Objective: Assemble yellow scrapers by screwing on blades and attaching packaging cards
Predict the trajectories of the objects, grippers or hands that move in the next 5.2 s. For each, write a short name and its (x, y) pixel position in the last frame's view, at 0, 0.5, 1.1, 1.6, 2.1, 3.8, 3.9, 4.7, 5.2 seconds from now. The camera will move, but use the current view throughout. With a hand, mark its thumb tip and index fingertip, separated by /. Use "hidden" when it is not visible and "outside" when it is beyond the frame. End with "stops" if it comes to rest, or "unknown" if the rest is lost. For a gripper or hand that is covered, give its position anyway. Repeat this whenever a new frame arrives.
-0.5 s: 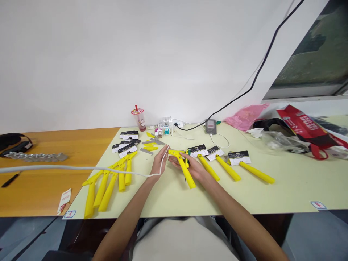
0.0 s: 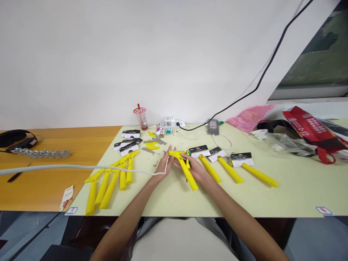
yellow scraper with blade: (185, 168) (184, 166) (184, 153) (182, 153) (180, 156) (169, 162) (168, 162) (170, 162) (165, 159)
green and yellow screwdriver: (188, 159) (190, 158) (194, 154) (194, 155) hidden hidden (189, 136) (188, 138) (187, 132)
left hand: (176, 155)/(175, 145) (169, 158)/(172, 152) (188, 172)/(189, 150) (186, 168)/(187, 150) (191, 169)/(185, 150) (171, 163)/(173, 147) (171, 162)/(172, 146) (172, 162)/(173, 147) (168, 158)/(167, 142)
right hand: (179, 154)/(176, 150) (183, 153)/(181, 151) (187, 151)/(189, 153) (186, 153)/(188, 154) unknown

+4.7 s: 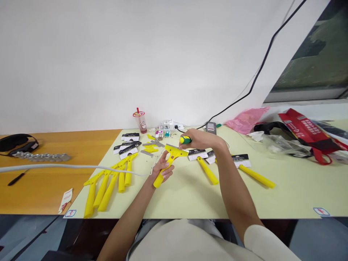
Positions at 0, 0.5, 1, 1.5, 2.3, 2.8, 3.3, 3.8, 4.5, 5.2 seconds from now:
yellow scraper with blade: (167, 164) (163, 161) (161, 160) (161, 161) (162, 162) (162, 162) (163, 162) (165, 160) (150, 155) (144, 155)
green and yellow screwdriver: (185, 141) (183, 135) (183, 135) (177, 138) (170, 144) (170, 143) (171, 140) (175, 135) (175, 136) (158, 148)
left hand: (169, 164)/(171, 149) (165, 160)/(165, 145) (164, 159)/(163, 143) (164, 160)/(162, 144) (166, 160)/(163, 144) (167, 161)/(164, 144) (168, 161)/(166, 144) (168, 156)/(165, 144) (152, 150)/(147, 140) (145, 150)/(140, 140)
right hand: (179, 148)/(187, 148) (173, 141)/(182, 142) (176, 136)/(172, 137) (172, 141)/(170, 142) (170, 146)/(169, 149) (163, 146)/(168, 148) (166, 146)/(171, 143) (168, 141)/(177, 139) (169, 139)/(174, 140) (157, 152)/(158, 148)

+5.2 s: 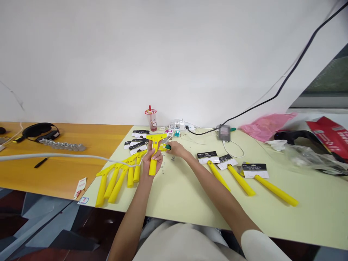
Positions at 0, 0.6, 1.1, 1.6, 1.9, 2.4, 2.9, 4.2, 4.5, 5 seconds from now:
yellow scraper with blade: (154, 153) (160, 154) (177, 156) (177, 158) (181, 164) (187, 168) (190, 170) (174, 165) stops
green and yellow screwdriver: (167, 147) (177, 139) (187, 133) (182, 145) (182, 152) (192, 159) (200, 159) (205, 150) stops
left hand: (156, 148)/(151, 138) (162, 150)/(159, 139) (180, 160)/(182, 149) (174, 163)/(185, 154) (180, 168)/(190, 161) (186, 174)/(197, 170) (190, 176)/(200, 172) (177, 160)/(175, 148) stops
right hand: (166, 151)/(167, 147) (175, 144)/(175, 143) (181, 137)/(182, 138) (182, 151)/(184, 150) (187, 159)/(186, 157) (191, 166)/(191, 166) (192, 163)/(196, 163) (202, 147)/(203, 142) (202, 147)/(203, 142) (203, 146)/(206, 141)

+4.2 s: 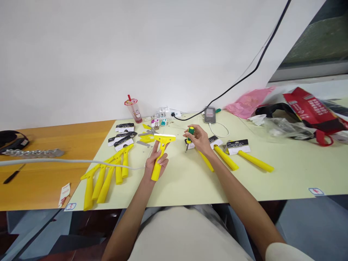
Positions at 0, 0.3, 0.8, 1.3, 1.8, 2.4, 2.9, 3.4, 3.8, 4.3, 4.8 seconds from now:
green and yellow screwdriver: (190, 136) (190, 135) (191, 134) (192, 134) (184, 115) (164, 115) (162, 118) (163, 117) (167, 116) stops
right hand: (186, 133)/(188, 128) (186, 133)/(187, 128) (187, 132)/(190, 126) (188, 131)/(191, 126) (184, 110)/(188, 101) (160, 116)/(162, 106) (159, 118)/(161, 109) (159, 116)/(161, 108) (163, 111)/(167, 106) stops

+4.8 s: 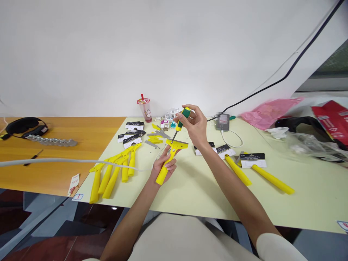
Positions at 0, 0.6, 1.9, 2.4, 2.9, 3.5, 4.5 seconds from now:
green and yellow screwdriver: (182, 120) (181, 121) (176, 125) (174, 125) (174, 126) (176, 132) (177, 135)
right hand: (179, 115)/(183, 108) (177, 116)/(181, 110) (169, 129)/(172, 117) (169, 131)/(171, 117) (168, 132)/(167, 117) (174, 137)/(167, 126) (175, 140)/(165, 134)

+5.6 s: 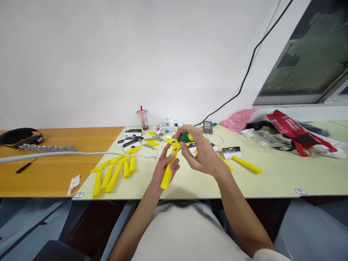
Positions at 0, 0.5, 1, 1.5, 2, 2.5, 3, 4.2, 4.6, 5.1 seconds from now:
yellow scraper with blade: (171, 162) (173, 167) (177, 170) (178, 170) (177, 170) (171, 153) (165, 144) (167, 141) (167, 146) (169, 148)
green and yellow screwdriver: (186, 137) (200, 155) (213, 168) (215, 163) (213, 159) (197, 133) (179, 115) (172, 108) (169, 114) (174, 119)
left hand: (174, 155)/(170, 143) (179, 160)/(174, 143) (184, 164)/(179, 143) (185, 165)/(180, 147) (185, 165)/(179, 147) (176, 147)/(172, 135) (170, 138)/(166, 129) (171, 134)/(169, 124) (172, 139)/(169, 128) (175, 140)/(171, 126)
right hand: (181, 145)/(176, 130) (194, 158)/(197, 148) (208, 170)/(213, 158) (208, 163)/(218, 150) (202, 159)/(213, 150) (190, 138)/(198, 124) (175, 121)/(175, 107) (171, 113)/(165, 98) (168, 120)/(160, 107) (172, 125)/(164, 111)

